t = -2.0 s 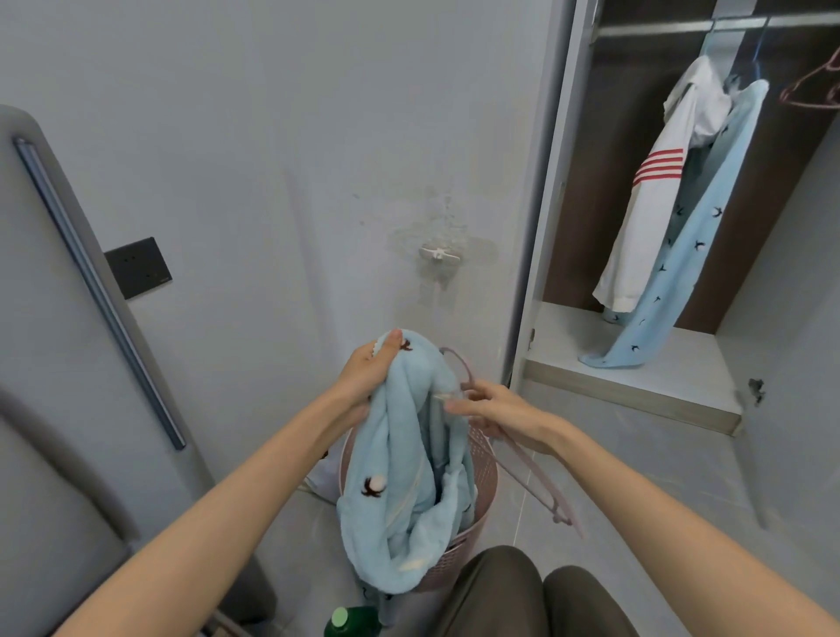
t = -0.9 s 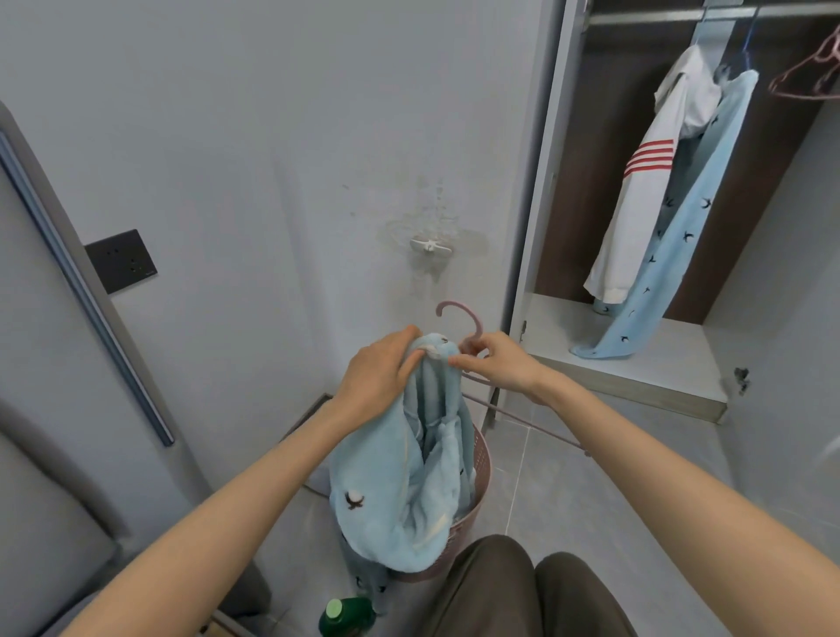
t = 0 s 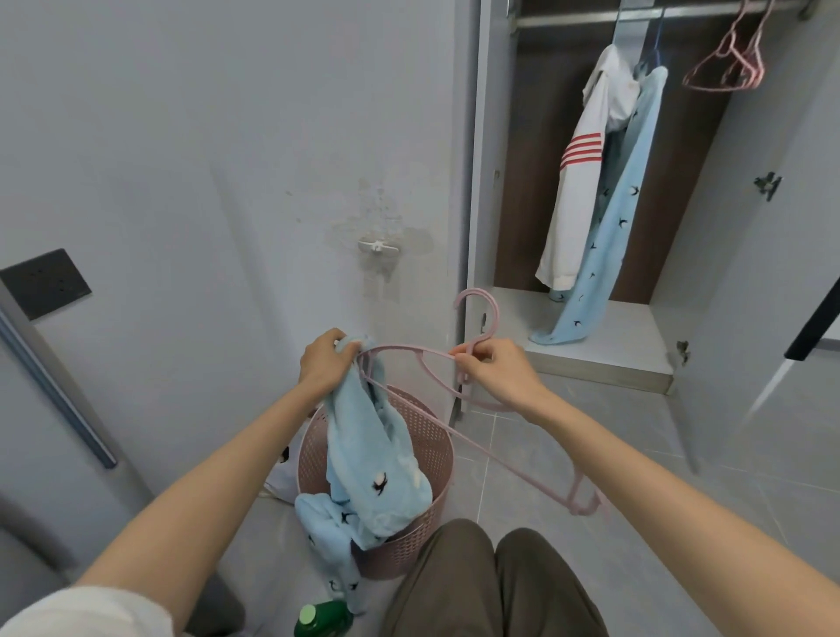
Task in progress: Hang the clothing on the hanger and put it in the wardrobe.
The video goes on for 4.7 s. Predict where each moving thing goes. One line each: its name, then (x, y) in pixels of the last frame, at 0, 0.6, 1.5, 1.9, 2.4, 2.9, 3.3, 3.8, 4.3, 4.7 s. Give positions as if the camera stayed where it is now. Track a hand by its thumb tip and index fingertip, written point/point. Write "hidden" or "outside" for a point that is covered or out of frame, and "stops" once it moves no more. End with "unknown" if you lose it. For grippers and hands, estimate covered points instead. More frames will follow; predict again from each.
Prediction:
light blue penguin-print hoodie: (370, 466) (373, 384) (353, 429) (349, 454) (334, 437) (355, 442) (370, 434) (370, 437) stops
pink plastic hanger: (466, 401) (432, 283) (411, 361) (379, 335) (369, 302) (355, 331) (346, 341) (336, 341) (340, 355) (350, 362)
left hand: (355, 341)/(348, 347) (363, 177)/(360, 190) (379, 309)/(360, 297) (340, 314)/(342, 313) (330, 286)/(331, 289) (312, 320)/(320, 319) (303, 345)/(311, 333) (298, 334)/(304, 344) (301, 355)/(301, 369) (316, 363)/(299, 374)
right hand: (457, 355)/(450, 361) (420, 230)/(411, 249) (401, 316)/(399, 336) (414, 301)/(418, 304) (356, 463)/(355, 416) (444, 402)/(449, 382) (476, 371)/(467, 357) (494, 376)/(489, 370) (509, 383)/(505, 369) (511, 375)/(502, 364)

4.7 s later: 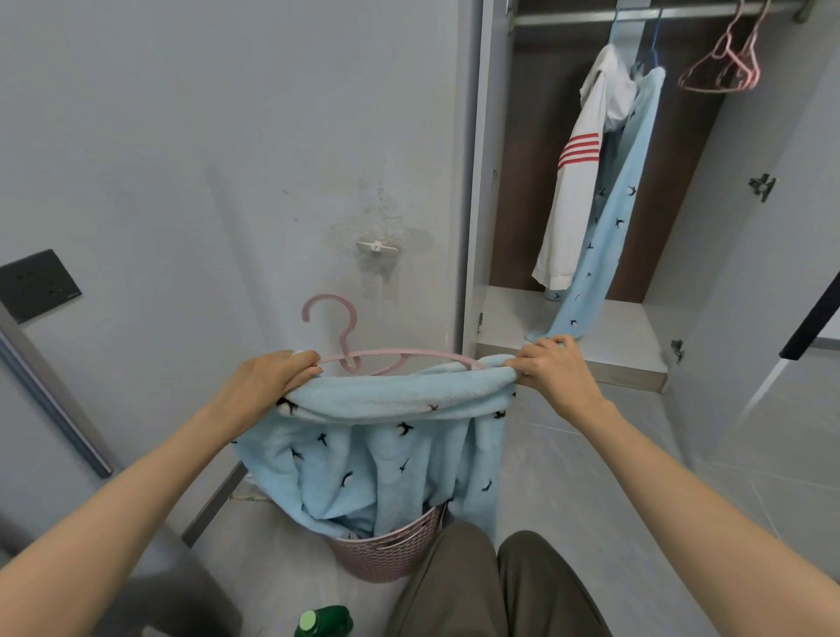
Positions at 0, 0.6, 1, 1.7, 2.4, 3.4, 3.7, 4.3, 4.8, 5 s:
light blue penguin-print hoodie: (377, 449) (399, 431) (419, 431) (729, 362) (781, 468) (747, 434) (723, 439) (730, 460) (695, 451) (679, 444)
pink plastic hanger: (354, 366) (388, 341) (427, 318) (837, 133) (839, 295) outside outside (787, 313) (757, 310) (729, 305)
left hand: (321, 369)/(302, 379) (351, 328)/(350, 340) (393, 290)/(387, 304) (728, 99)/(715, 57) (760, 237)/(769, 223) (578, 206)/(585, 210) (595, 222)/(600, 227) (730, 235)/(714, 250) (663, 228)/(659, 237) (621, 253)/(626, 217)
right hand: (518, 378)/(508, 367) (478, 319)/(461, 309) (462, 301)/(465, 296) outside outside outside outside outside/(832, 309) (836, 307)/(808, 313) (803, 300)/(780, 304)

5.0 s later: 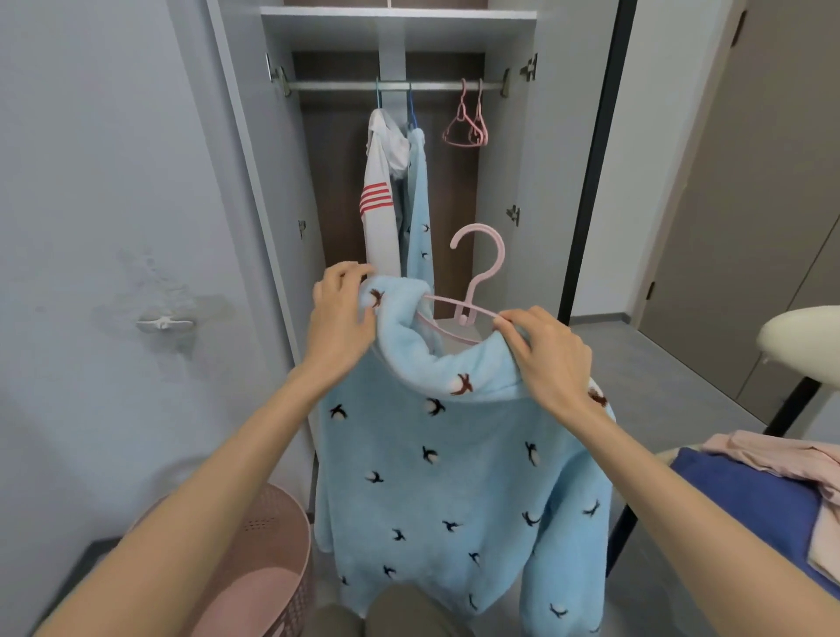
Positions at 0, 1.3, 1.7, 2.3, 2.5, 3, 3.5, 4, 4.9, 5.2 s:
light blue penguin-print hoodie: (453, 460) (396, 115) (413, 126) (419, 136) (414, 122) (427, 130) (485, 120) (511, 129) (461, 148) (408, 145)
pink plastic hanger: (462, 328) (395, 36) (402, 39) (393, 33) (409, 32) (445, 33) outside outside (444, 34) (400, 59)
left hand: (374, 300)/(372, 267) (376, 15)/(381, 34) (386, 16)/(393, 39) (375, 10)/(384, 19) (392, 15)/(399, 29) (409, 7)/(412, 11) (430, 29)/(455, 53) (471, 77)/(487, 107) (406, 76)/(404, 92) (375, 77)/(379, 83)
right hand: (502, 316)/(495, 320) (501, 38)/(502, 38) (523, 40)/(514, 28) (547, 18)/(533, 7) (497, 7)/(467, 1) (466, 24)/(456, 22) outside/(480, 0) outside (448, 45)/(447, 50) (391, 60)/(388, 73)

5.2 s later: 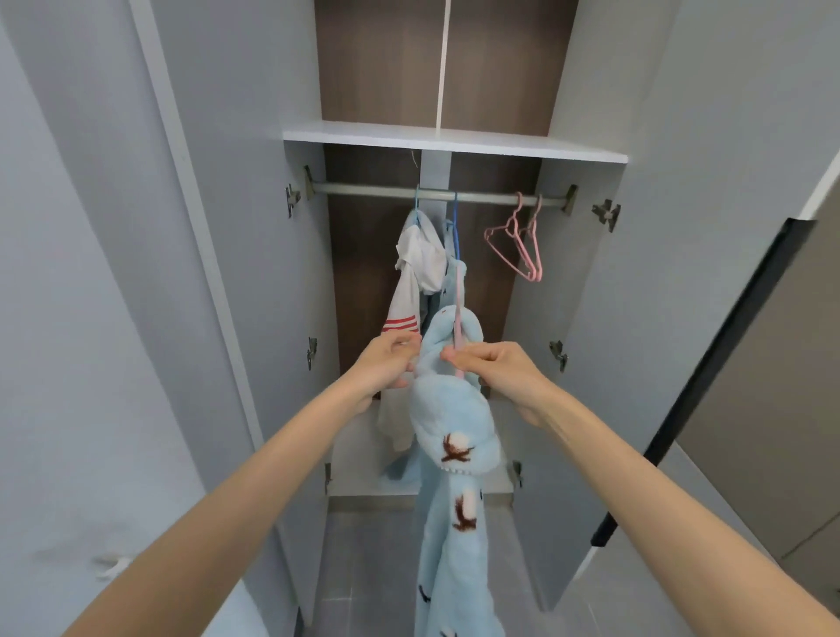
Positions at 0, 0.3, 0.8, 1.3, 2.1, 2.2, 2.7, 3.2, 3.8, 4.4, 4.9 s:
light blue penguin-print hoodie: (455, 486) (394, 428) (345, 377) (338, 373) (316, 353) (318, 348) (328, 318) (336, 303) stops
pink plastic hanger: (458, 344) (409, 286) (361, 259) (343, 263) (314, 239) (317, 236) (330, 214) (332, 212) (328, 219) stops
left hand: (418, 338)/(423, 334) (402, 291)/(401, 305) (339, 272)/(331, 293) (320, 266)/(314, 288) (297, 245)/(288, 261) (300, 242)/(291, 257) (317, 216)/(313, 228) (322, 216)/(316, 228) (321, 224)/(312, 236) (329, 232)/(314, 221) (348, 247)/(337, 235)
right hand: (445, 351)/(438, 357) (393, 288)/(389, 298) (351, 259)/(339, 266) (363, 251)/(353, 231) (316, 229)/(305, 229) (320, 227)/(309, 227) (332, 208)/(325, 211) (334, 215)/(328, 200) (337, 232)/(326, 209) (344, 234)/(338, 227) (381, 253)/(374, 247)

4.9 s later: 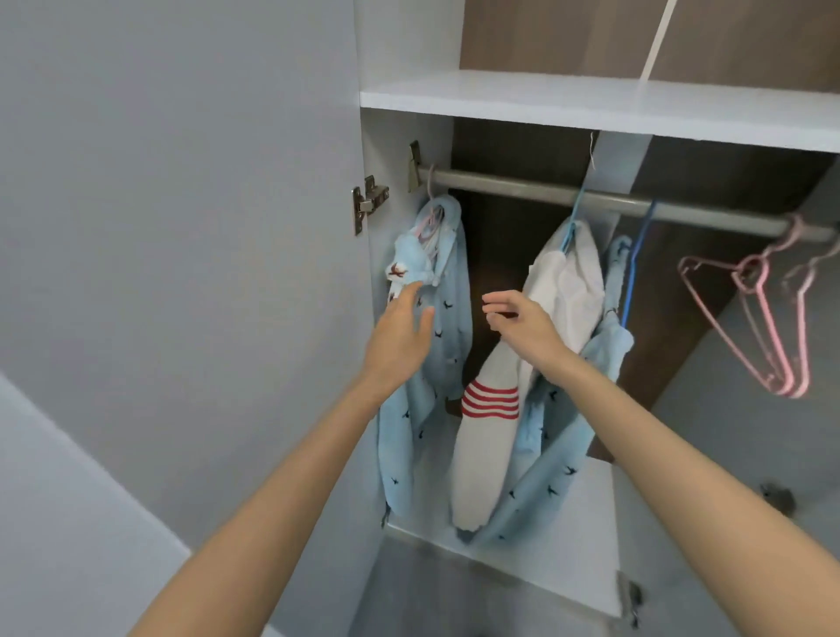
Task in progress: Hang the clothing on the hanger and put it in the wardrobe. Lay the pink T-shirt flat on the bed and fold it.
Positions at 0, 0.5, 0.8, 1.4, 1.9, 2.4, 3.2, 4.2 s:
left hand: (431, 304)/(421, 276) (445, 473)/(446, 431) outside/(477, 607) outside unknown
right hand: (490, 312)/(482, 296) (533, 507)/(520, 479) outside outside unknown

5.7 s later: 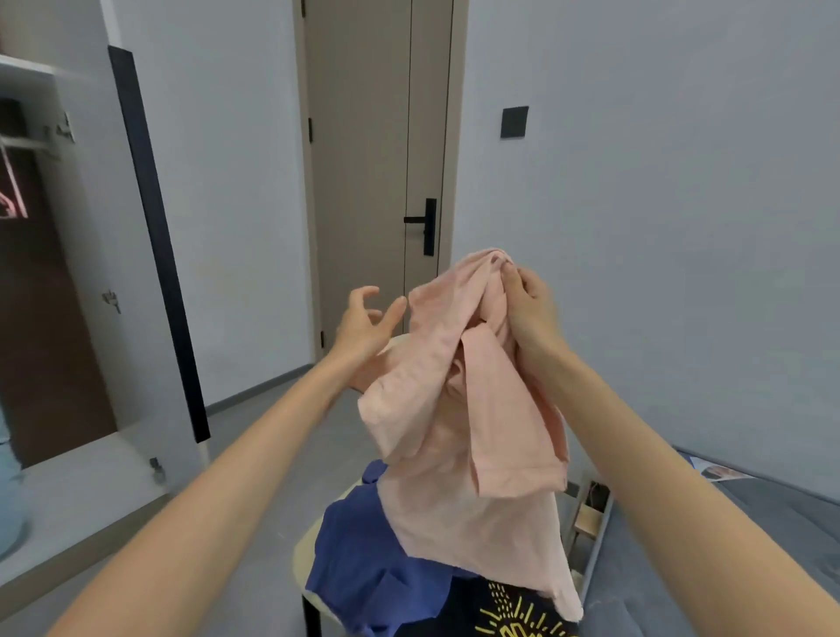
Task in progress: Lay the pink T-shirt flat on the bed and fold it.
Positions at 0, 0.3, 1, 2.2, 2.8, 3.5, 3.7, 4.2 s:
pink T-shirt: (472, 427) (476, 452) (506, 435) (552, 509) (596, 546) (576, 578) (569, 575) (605, 579)
left hand: (405, 295)/(381, 291) (402, 347)/(429, 402) (429, 387)/(433, 386) (552, 362)/(536, 354) (591, 343)/(569, 372) (624, 373)/(621, 393) (607, 364)/(601, 386) (630, 372)/(617, 389)
right hand: (503, 264)/(488, 287) (525, 231)/(510, 246) (568, 252)/(552, 267) (627, 293)/(628, 321) (780, 411)/(771, 428) (637, 399)/(622, 399) (648, 393)/(640, 413) (658, 375)/(664, 408)

